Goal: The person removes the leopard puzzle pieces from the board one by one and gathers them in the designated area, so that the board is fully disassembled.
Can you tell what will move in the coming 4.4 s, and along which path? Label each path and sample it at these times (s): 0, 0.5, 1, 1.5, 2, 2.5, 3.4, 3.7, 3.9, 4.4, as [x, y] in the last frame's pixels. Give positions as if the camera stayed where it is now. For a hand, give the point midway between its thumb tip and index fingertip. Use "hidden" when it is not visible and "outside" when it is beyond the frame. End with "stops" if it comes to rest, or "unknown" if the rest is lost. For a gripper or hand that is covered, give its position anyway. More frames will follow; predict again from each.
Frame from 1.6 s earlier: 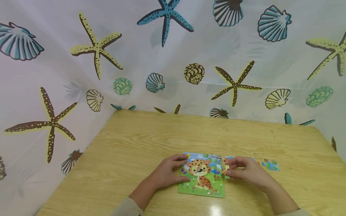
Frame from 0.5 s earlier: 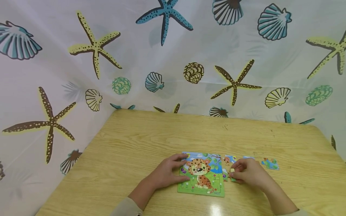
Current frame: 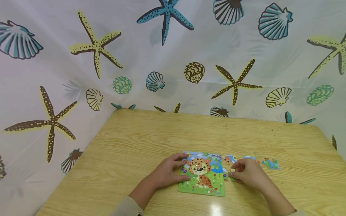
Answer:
puzzle piece with leopard nose: [200, 170] [200, 170] [200, 170] [200, 170] [200, 170] [200, 170] [203, 168] [205, 169] [207, 169] [214, 172]
right hand: [216, 166] [212, 162] [207, 163] [195, 162] [190, 160] [189, 158] [194, 158] [195, 158] [196, 159] [201, 164]

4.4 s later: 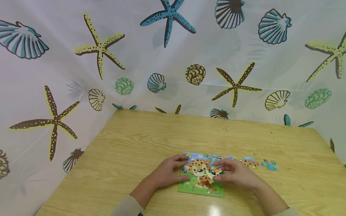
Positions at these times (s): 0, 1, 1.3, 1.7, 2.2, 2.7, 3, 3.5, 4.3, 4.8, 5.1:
puzzle piece with leopard nose: [214, 173] [233, 181] [239, 179] [250, 178] [254, 177] [251, 179] [252, 179] [252, 178] [255, 177] stops
right hand: [202, 164] [220, 172] [226, 170] [233, 169] [238, 169] [238, 170] [238, 171] [239, 172] [237, 166] [225, 165] [216, 163]

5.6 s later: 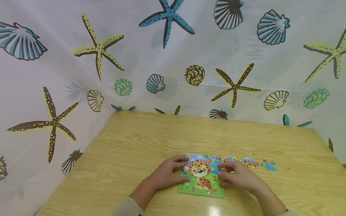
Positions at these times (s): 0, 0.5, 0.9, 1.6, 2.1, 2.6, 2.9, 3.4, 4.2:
blue and green puzzle piece: [214, 171] [215, 171] [214, 171] [214, 171] [214, 171] [214, 171] [215, 171] [217, 169] [239, 166]
right hand: [204, 164] [203, 166] [203, 166] [204, 165] [205, 165] [205, 165] [204, 164] [206, 159] [225, 157]

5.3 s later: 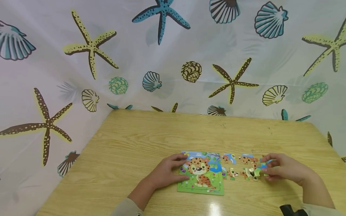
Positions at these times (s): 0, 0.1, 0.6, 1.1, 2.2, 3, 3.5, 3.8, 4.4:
blue and green puzzle piece: [262, 170] [262, 170] [270, 173] [272, 174] hidden hidden [272, 176] stops
right hand: [242, 160] [244, 161] [251, 164] [253, 166] [237, 158] [220, 160] [202, 165] [193, 168] [179, 168]

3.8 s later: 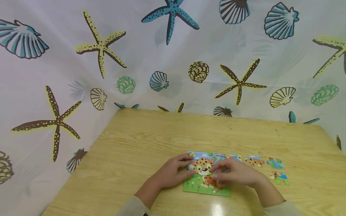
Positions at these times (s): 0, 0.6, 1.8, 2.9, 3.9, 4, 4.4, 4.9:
green grass corner puzzle piece: [192, 183] [192, 183] [194, 181] [209, 177] [231, 180] [234, 182] [238, 188] [236, 190]
right hand: [199, 168] [185, 168] [186, 168] [197, 168] [217, 171] [219, 172] [222, 177] [221, 180]

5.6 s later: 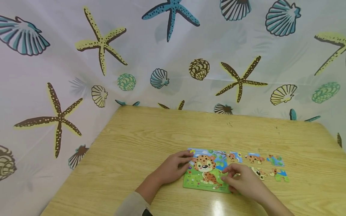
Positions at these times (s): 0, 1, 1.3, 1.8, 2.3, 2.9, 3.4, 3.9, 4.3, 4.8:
puzzle piece with leopard paws: [207, 179] [207, 179] [207, 179] [206, 178] [207, 178] [206, 178] [206, 182] [212, 180] [220, 182] [229, 185]
right hand: [207, 169] [197, 169] [197, 169] [197, 170] [196, 172] [199, 173] [197, 172] [203, 169] [210, 171] [218, 174]

